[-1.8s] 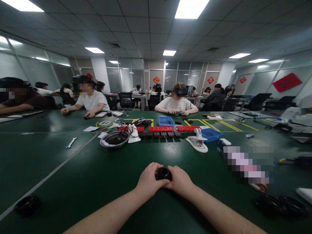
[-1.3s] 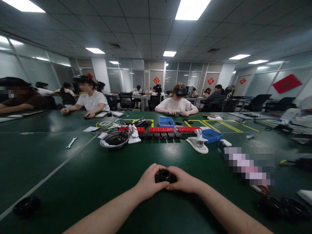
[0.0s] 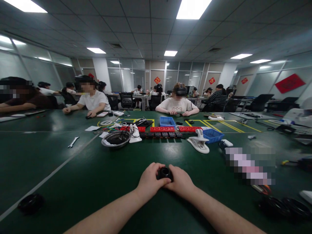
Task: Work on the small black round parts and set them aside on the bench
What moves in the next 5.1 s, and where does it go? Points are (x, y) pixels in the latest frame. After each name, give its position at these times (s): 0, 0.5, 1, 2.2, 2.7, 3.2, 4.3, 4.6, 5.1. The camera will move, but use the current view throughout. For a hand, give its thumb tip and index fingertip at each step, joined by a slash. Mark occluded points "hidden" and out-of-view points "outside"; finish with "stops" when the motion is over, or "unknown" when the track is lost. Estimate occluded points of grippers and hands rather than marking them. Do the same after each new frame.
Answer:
left hand: (169, 180)/(166, 168) (169, 184)/(171, 170) (169, 184)/(171, 171) (170, 186)/(170, 172) (171, 186)/(170, 172) (169, 180)/(164, 169) (169, 183)/(169, 170) (169, 183)/(169, 170) (169, 180)/(164, 169)
right hand: (165, 183)/(169, 175) (171, 189)/(165, 176) (170, 189)/(167, 179) (171, 189)/(166, 179) (171, 189)/(165, 179) (163, 181)/(168, 174) (170, 185)/(166, 178) (170, 185)/(166, 178) (164, 184)/(169, 175)

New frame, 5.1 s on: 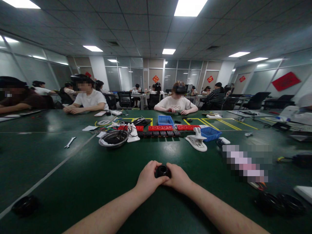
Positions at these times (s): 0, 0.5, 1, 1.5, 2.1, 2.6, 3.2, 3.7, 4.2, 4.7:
right hand: (162, 182)/(167, 174) (168, 186)/(162, 175) (168, 183)/(164, 176) (166, 185)/(165, 175) (163, 185)/(162, 168) (167, 184)/(162, 175) (163, 182)/(165, 172) (162, 185)/(163, 169) (165, 184)/(163, 174) (167, 180)/(164, 173)

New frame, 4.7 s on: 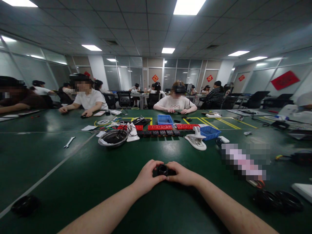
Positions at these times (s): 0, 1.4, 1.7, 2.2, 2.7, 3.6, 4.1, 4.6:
right hand: (167, 179)/(163, 172) (167, 182)/(163, 174) (167, 182)/(163, 174) (162, 182)/(167, 173) (167, 186)/(160, 169) (167, 184)/(164, 174) (161, 180)/(166, 172) (168, 182)/(162, 173)

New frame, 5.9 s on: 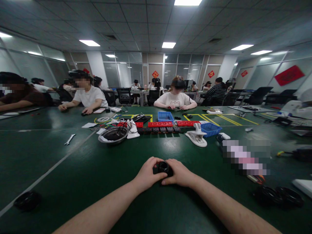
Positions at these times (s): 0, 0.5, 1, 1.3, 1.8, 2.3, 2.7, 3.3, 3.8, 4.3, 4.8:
right hand: (163, 185)/(162, 168) (168, 179)/(163, 171) (167, 180)/(165, 172) (161, 176)/(167, 167) (167, 180)/(164, 171) (169, 179)/(165, 172) (168, 179)/(165, 172) (162, 175)/(167, 169) (167, 180)/(162, 169) (168, 178)/(164, 171) (165, 180)/(167, 171)

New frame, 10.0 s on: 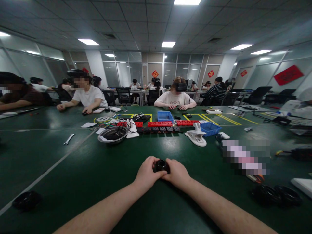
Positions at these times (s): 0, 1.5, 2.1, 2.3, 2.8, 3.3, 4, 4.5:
left hand: (165, 172)/(160, 164) (164, 174)/(165, 163) (164, 173)/(163, 163) (165, 175)/(166, 164) (165, 176)/(166, 164) (165, 174)/(162, 164) (164, 174)/(165, 160) (164, 174)/(166, 162)
right hand: (161, 174)/(166, 168) (166, 177)/(165, 171) (162, 181)/(162, 166) (166, 180)/(162, 170) (167, 179)/(162, 171) (162, 177)/(166, 169) (167, 178)/(162, 169) (166, 177)/(163, 170)

